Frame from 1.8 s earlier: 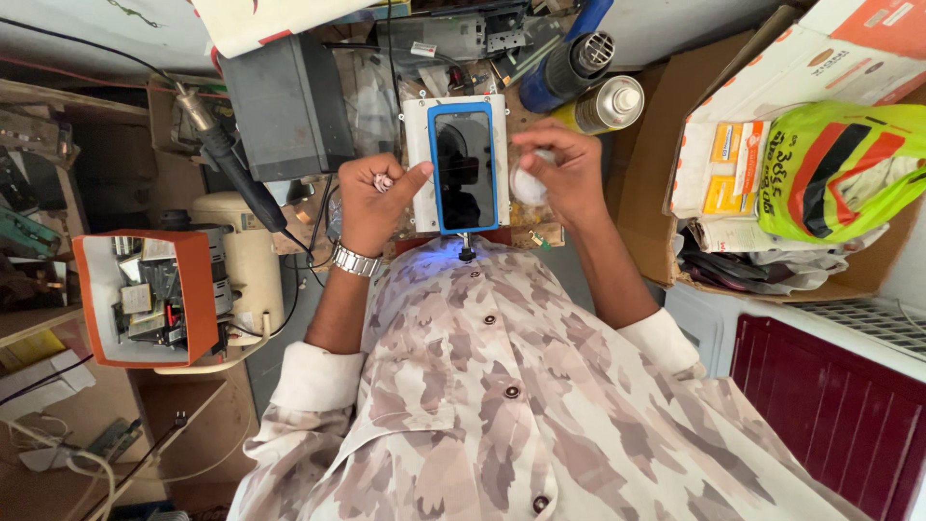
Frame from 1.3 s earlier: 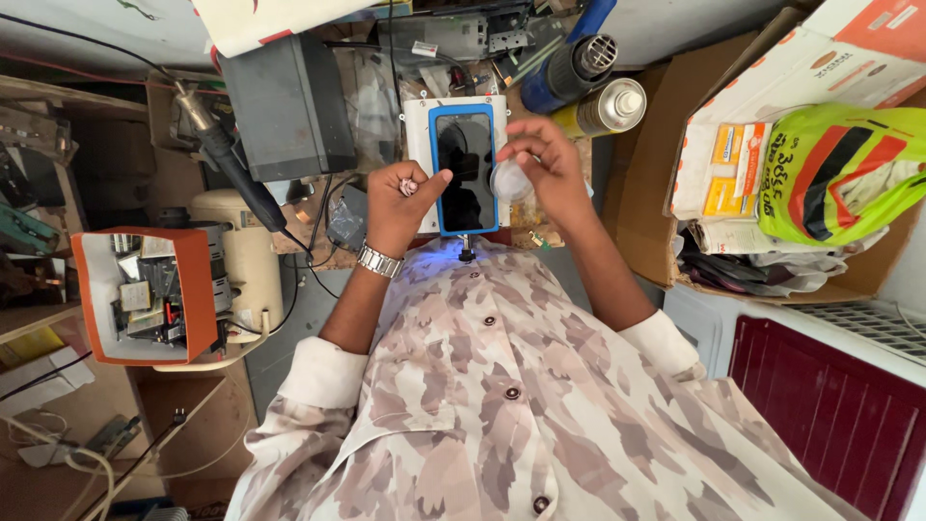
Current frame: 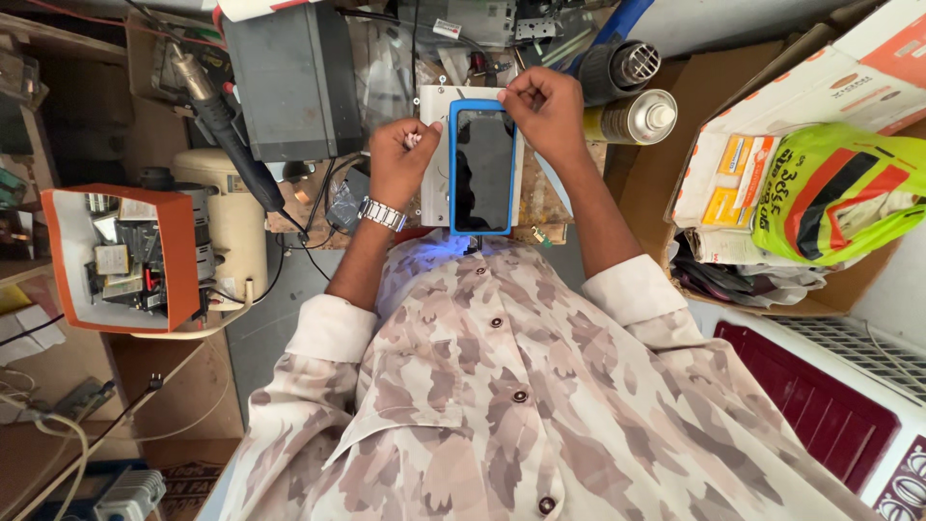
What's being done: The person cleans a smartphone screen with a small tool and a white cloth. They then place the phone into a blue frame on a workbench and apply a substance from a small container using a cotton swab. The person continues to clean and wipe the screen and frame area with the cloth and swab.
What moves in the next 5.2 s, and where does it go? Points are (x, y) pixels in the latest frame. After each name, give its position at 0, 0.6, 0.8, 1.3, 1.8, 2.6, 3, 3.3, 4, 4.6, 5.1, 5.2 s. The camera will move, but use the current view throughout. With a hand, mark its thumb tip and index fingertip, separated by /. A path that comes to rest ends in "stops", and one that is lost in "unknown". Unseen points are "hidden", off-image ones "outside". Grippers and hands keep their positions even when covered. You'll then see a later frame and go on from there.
yellow spray can: (634, 119) (634, 119) (634, 119) (634, 119) (634, 119) (634, 119) (634, 119) (634, 119) (634, 119) (634, 119) (643, 149) (648, 165)
small pink-white wad of cloth: (412, 139) (418, 148) (419, 146) (418, 145) (423, 150) (424, 149) (433, 173) (430, 194) (423, 161) (419, 190) (421, 234) (422, 232)
left hand: (436, 124)/(429, 147) (443, 135)/(431, 161) (443, 132)/(432, 158) (443, 130)/(433, 154) (460, 142)/(433, 162) (458, 139)/(431, 161) (462, 150)/(436, 177) (452, 167)/(433, 192) (443, 136)/(432, 161) (439, 163)/(422, 188) (436, 209)/(426, 233) (436, 208)/(429, 230)
right hand: (502, 94)/(511, 98) (513, 97)/(522, 104) (519, 102)/(528, 108) (522, 122)/(530, 127) (526, 133)/(531, 131) (509, 109)/(518, 96) (502, 97)/(513, 95) (493, 102)/(510, 103) (532, 106)/(546, 114) (507, 75)/(529, 77) (475, 97)/(491, 90) (481, 96)/(495, 89)

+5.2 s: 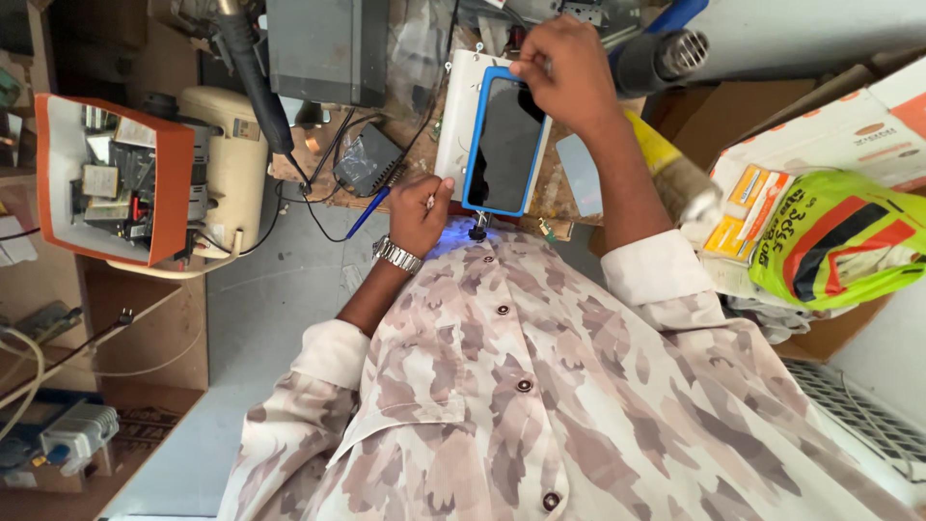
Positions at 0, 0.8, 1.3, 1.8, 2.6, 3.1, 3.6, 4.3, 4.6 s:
black smartphone screen panel: (505, 145) (505, 145) (505, 145) (505, 145) (505, 145) (517, 165) (505, 147) (512, 152) (515, 151)
small pink-white wad of cloth: (430, 201) (435, 148) (418, 200) (425, 205) (432, 169) (444, 197) (436, 161) (454, 179) (462, 188)
left hand: (449, 178)/(437, 200) (461, 124)/(440, 148) (447, 181)/(422, 200) (449, 185)/(427, 206) (459, 150)/(437, 170) (466, 180)/(449, 195) (478, 154)/(437, 167) (496, 170)/(454, 182) (499, 171)/(462, 187)
right hand: (515, 67)/(532, 62) (577, 59)/(589, 69) (527, 62)/(544, 67) (529, 63)/(541, 66) (578, 62)/(589, 68) (550, 44)/(562, 50) unknown

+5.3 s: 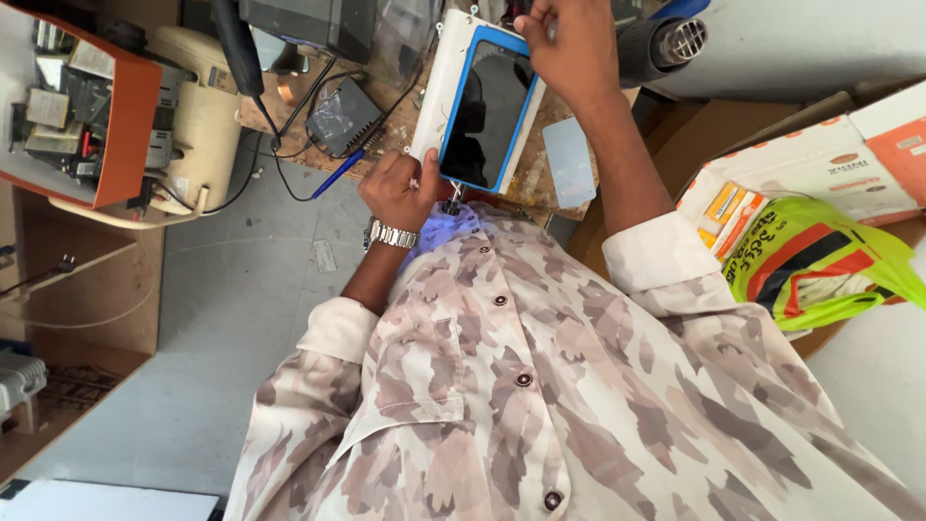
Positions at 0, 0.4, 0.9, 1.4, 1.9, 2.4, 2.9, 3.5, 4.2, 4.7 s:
small pink-white wad of cloth: (414, 182) (407, 178) (411, 180) (392, 162) (391, 158) (391, 154) (393, 153) stops
left hand: (431, 149)/(415, 180) (421, 144)/(412, 173) (437, 152)/(414, 175) (430, 151)/(404, 173) (434, 157)/(393, 173) (436, 155)/(390, 170) (439, 155)/(395, 169) (442, 159)/(398, 171) (431, 132)/(410, 166) (431, 137)/(408, 169)
right hand: (523, 20)/(541, 27) (526, 22)/(539, 29) (525, 13)/(541, 18) (509, 3)/(525, 12) outside/(513, 3) (524, 14)/(533, 19) (515, 17)/(532, 28) (493, 79)/(549, 46) (540, 26)/(559, 42) outside/(542, 11)

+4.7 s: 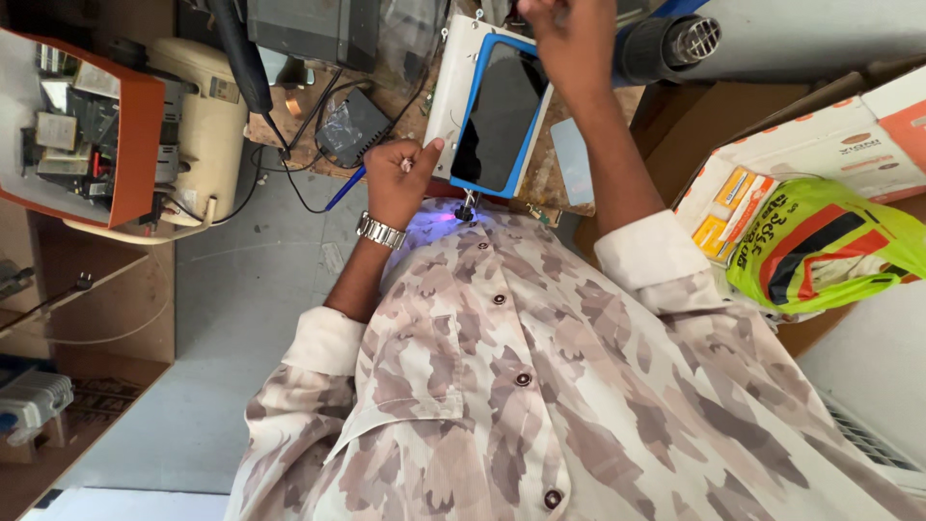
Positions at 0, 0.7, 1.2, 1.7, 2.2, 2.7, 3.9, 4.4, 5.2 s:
black smartphone screen panel: (501, 117) (500, 118) (540, 128) (613, 150) (590, 160) (522, 153) (541, 180) stops
small pink-white wad of cloth: (405, 165) (417, 178) (443, 215) (523, 232) (511, 224) (486, 205) (473, 212) (438, 176) (435, 171)
small round white spool: hidden hidden (592, 83) hidden hidden hidden (595, 96) (571, 93) hidden
left hand: (438, 142)/(416, 174) (451, 148)/(422, 180) (487, 192)/(448, 218) (570, 233)/(521, 228) (569, 238)/(507, 230) (510, 209)/(484, 212) (496, 217)/(473, 220) (472, 169)/(442, 187) (470, 165)/(441, 184)
right hand: outside/(546, 10) (527, 15)/(557, 28) (610, 16)/(601, 30) (749, 40)/(691, 61) (716, 61)/(664, 74) (574, 30)/(580, 40) (574, 86)/(594, 83) (540, 89)/(571, 76) (543, 84)/(578, 74)

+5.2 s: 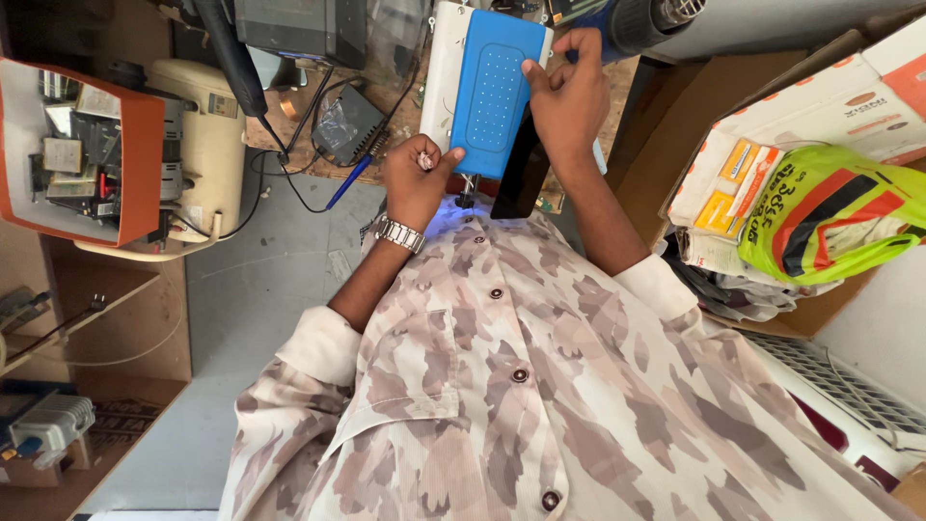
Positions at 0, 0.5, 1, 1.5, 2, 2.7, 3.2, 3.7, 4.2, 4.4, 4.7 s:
black smartphone screen panel: (527, 159) (523, 161) (533, 165) (525, 136) (489, 104) (490, 101) stops
small pink-white wad of cloth: (424, 161) (423, 161) (425, 178) (447, 184) (427, 163) (436, 170) (422, 165) (424, 162) (427, 163) (425, 165) (418, 160)
left hand: (460, 153)/(430, 173) (457, 151)/(430, 174) (467, 173)/(432, 191) (495, 198)/(452, 197) (460, 155)/(435, 173) (464, 163)/(439, 175) (462, 161)/(432, 178) (463, 160)/(432, 176) (466, 160)/(435, 177) (467, 159)/(433, 176) (465, 168)/(421, 171)
right hand: (528, 63)/(563, 49) (525, 60)/(563, 47) (532, 58)/(581, 60) outside/(561, 11) (503, 46)/(507, 21) (496, 39)/(499, 15) (496, 39)/(507, 22) (514, 51)/(525, 22) (512, 45)/(523, 16) (518, 32)/(537, 22) (492, 70)/(545, 37)

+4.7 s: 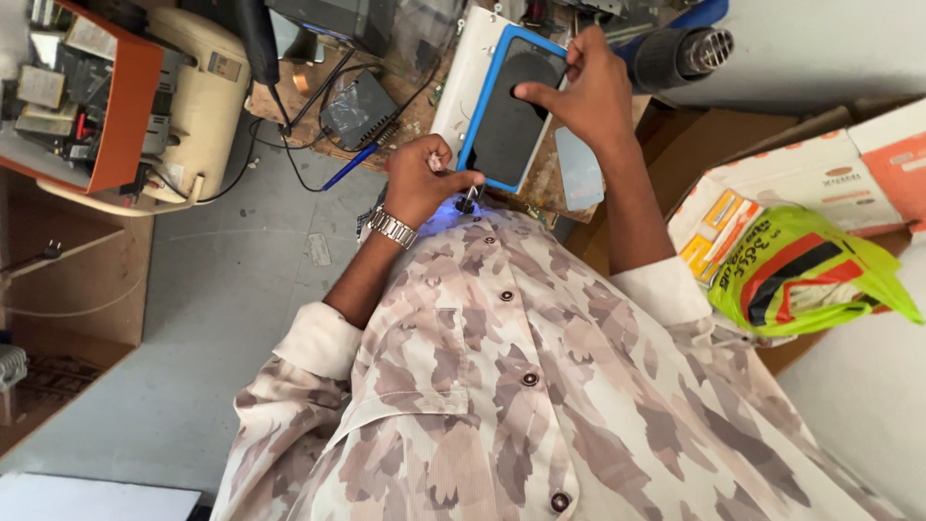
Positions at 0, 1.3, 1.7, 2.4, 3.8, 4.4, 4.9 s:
black smartphone screen panel: (512, 113) (502, 106) (496, 100) (500, 104) (497, 110) (495, 106) (504, 108)
small pink-white wad of cloth: (434, 162) (414, 147) (412, 147) (419, 145) (416, 150) (410, 145) (428, 157)
left hand: (479, 177)/(436, 174) (454, 163)/(413, 152) (454, 164)/(410, 153) (458, 163)/(415, 155) (459, 166)/(414, 162) (457, 149)/(416, 162) (466, 185)/(426, 162)
right hand: (520, 89)/(575, 67) (539, 45)/(570, 36) (524, 37)/(553, 25) (519, 45)/(566, 52) (517, 43)/(565, 53) (502, 63)/(555, 46) (544, 12)/(565, 43)

